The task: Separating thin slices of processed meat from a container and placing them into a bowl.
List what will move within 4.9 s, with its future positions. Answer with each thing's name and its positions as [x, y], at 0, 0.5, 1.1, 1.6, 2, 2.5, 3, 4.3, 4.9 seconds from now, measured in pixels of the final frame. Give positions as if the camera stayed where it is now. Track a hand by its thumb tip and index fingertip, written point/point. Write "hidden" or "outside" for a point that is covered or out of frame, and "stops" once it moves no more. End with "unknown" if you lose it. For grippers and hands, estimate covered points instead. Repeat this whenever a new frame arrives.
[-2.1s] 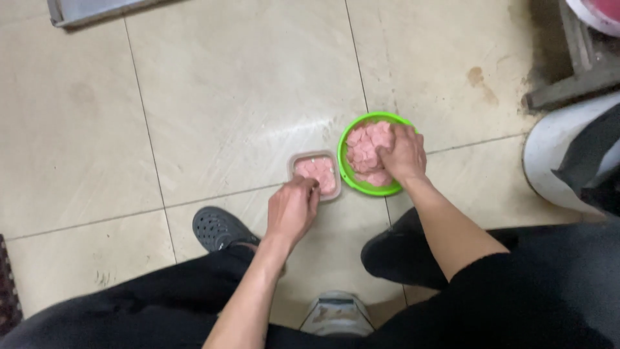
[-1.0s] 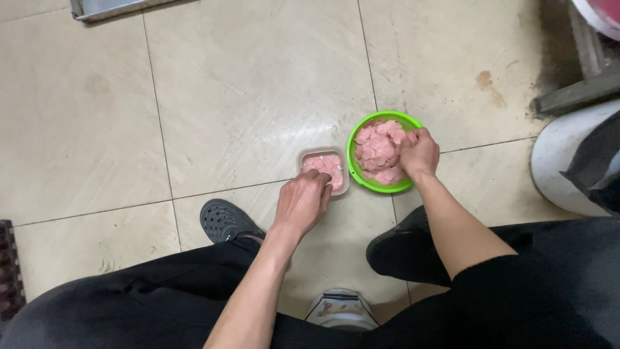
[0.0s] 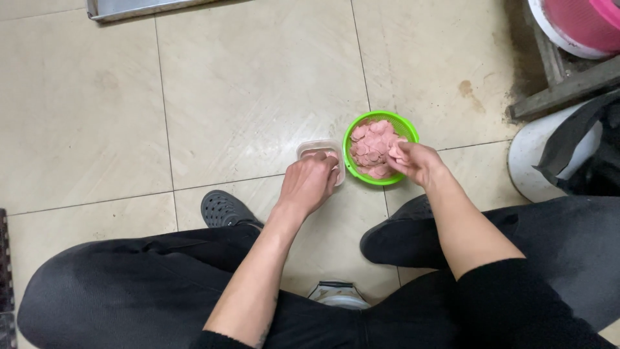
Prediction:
handful of pink meat slices: [398, 153] [361, 172] [361, 176] [363, 175] [367, 170] [363, 168] [362, 167] [366, 167] [359, 172]
left hand: [333, 171]/[334, 168] [324, 164]/[327, 158] [347, 177]/[344, 174] [331, 168]/[332, 170] [323, 165]/[327, 166] [339, 166]/[341, 162] [345, 172]/[343, 169] [328, 160]/[331, 159] [342, 167]/[341, 156]
right hand: [402, 142]/[404, 146] [362, 155]/[356, 159] [363, 158]/[351, 158] [368, 163]/[360, 160] [368, 158]/[364, 157] [365, 155]/[363, 153] [363, 156]/[359, 151] [367, 150]/[361, 156] [356, 157]/[350, 160]

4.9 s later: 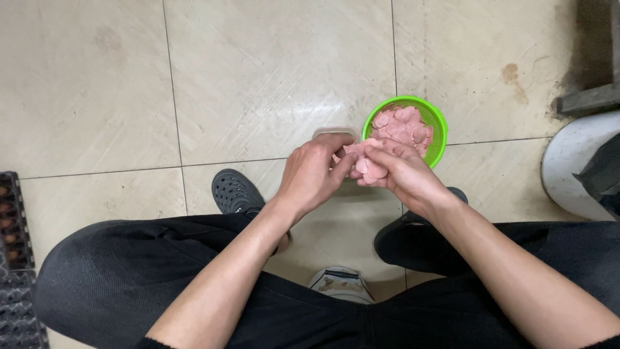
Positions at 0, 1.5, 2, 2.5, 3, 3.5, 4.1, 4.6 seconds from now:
left hand: [351, 157]/[351, 144] [344, 150]/[344, 148] [354, 157]/[347, 154] [345, 152]/[344, 156] [348, 150]/[346, 146] [349, 152]/[342, 155] [335, 147]/[330, 156] [345, 150]/[346, 148]

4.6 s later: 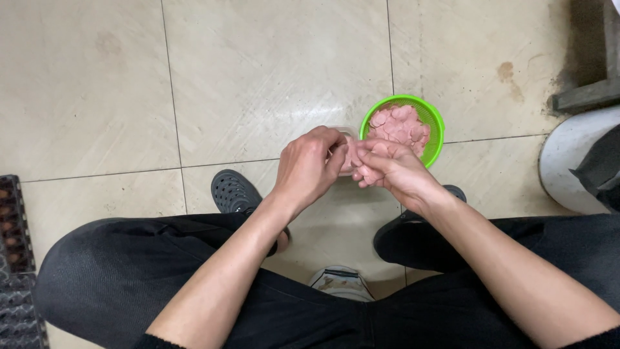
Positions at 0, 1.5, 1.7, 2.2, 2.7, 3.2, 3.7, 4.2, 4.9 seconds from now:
handful of pink meat slices: [368, 164] [375, 153] [376, 155] [370, 162] [369, 156] [373, 151] [367, 155] [366, 149] [363, 162]
left hand: [342, 150]/[343, 148] [333, 148]/[333, 147] [331, 148]/[335, 143] [341, 148]/[341, 149] [346, 149]/[346, 145] [363, 168]/[360, 160] [350, 148]/[351, 146] [351, 150]/[344, 142] [344, 144]/[343, 142]
right hand: [362, 152]/[358, 147] [371, 145]/[368, 136] [371, 143]/[367, 135] [362, 146]/[354, 141] [391, 122]/[363, 125] [378, 138]/[358, 125] [368, 141]/[352, 132] [366, 140]/[361, 133] [356, 154]/[350, 150]

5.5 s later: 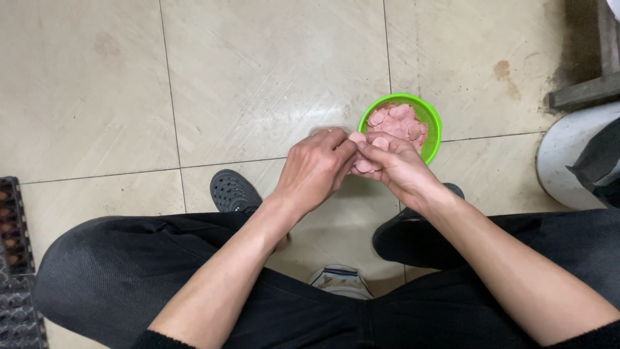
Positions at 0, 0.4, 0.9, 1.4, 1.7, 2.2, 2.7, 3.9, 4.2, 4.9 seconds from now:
handful of pink meat slices: [366, 157] [372, 149] [367, 154] [366, 160] [375, 147] [368, 158] [367, 157] [367, 152] [374, 146] [359, 161]
left hand: [357, 153]/[349, 155] [336, 140]/[333, 145] [352, 152]/[345, 152] [354, 157]/[347, 158] [345, 140]/[340, 145] [355, 151]/[351, 151] [354, 150]/[342, 155] [341, 145]/[336, 147] [335, 144]/[327, 149] [343, 146]/[338, 148]
right hand: [362, 143]/[358, 140] [374, 137]/[370, 132] [365, 144]/[360, 133] [363, 139]/[353, 140] [375, 134]/[370, 131] [368, 136]/[361, 138] [365, 138]/[358, 139] [365, 143]/[362, 133] [376, 131]/[372, 132] [357, 155]/[353, 144]

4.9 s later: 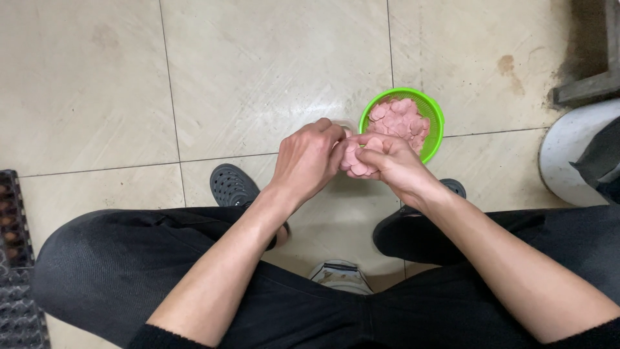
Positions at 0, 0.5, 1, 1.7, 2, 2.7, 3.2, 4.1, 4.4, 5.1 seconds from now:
handful of pink meat slices: [360, 157] [374, 145] [370, 149] [375, 149] [369, 150] [376, 148] [365, 154] [373, 150] [368, 155] [377, 148]
left hand: [343, 142]/[338, 145] [334, 130]/[332, 135] [345, 144]/[345, 143] [333, 135]/[332, 136] [342, 139]/[341, 135] [339, 138]/[337, 139] [343, 140]/[343, 135] [331, 142]/[330, 147] [346, 148]/[348, 140] [339, 145]/[341, 139]
right hand: [358, 152]/[354, 140] [373, 132]/[369, 127] [364, 135]/[362, 131] [376, 130]/[371, 130] [375, 132]/[367, 131] [380, 132]/[372, 130] [363, 143]/[356, 136] [374, 134]/[367, 131] [366, 138]/[358, 137] [383, 128]/[377, 121]

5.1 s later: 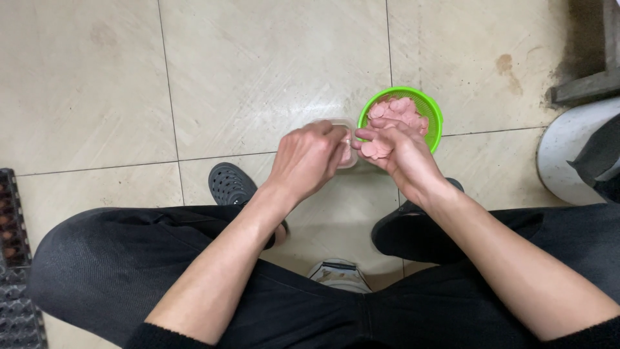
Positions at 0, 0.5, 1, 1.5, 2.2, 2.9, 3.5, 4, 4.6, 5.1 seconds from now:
handful of pink meat slices: [376, 147] [372, 143] [377, 140] [372, 140] [371, 149] [367, 150] [370, 140] [360, 148] [361, 141] [370, 135]
left hand: [339, 144]/[341, 139] [347, 144]/[341, 149] [338, 142]/[334, 148] [353, 155]/[350, 152] [353, 148]/[354, 141] [355, 149]/[348, 152] [342, 138]/[340, 137] [350, 147]/[346, 144] [349, 140]/[342, 144] [345, 139]/[341, 143]
right hand: [383, 127]/[376, 121] [376, 145]/[367, 118] [380, 139]/[373, 117] [371, 141]/[364, 118] [386, 122]/[370, 121] [371, 142]/[360, 122] [377, 129]/[367, 128] [369, 134]/[356, 125] [372, 128]/[361, 132] [381, 125]/[377, 124]

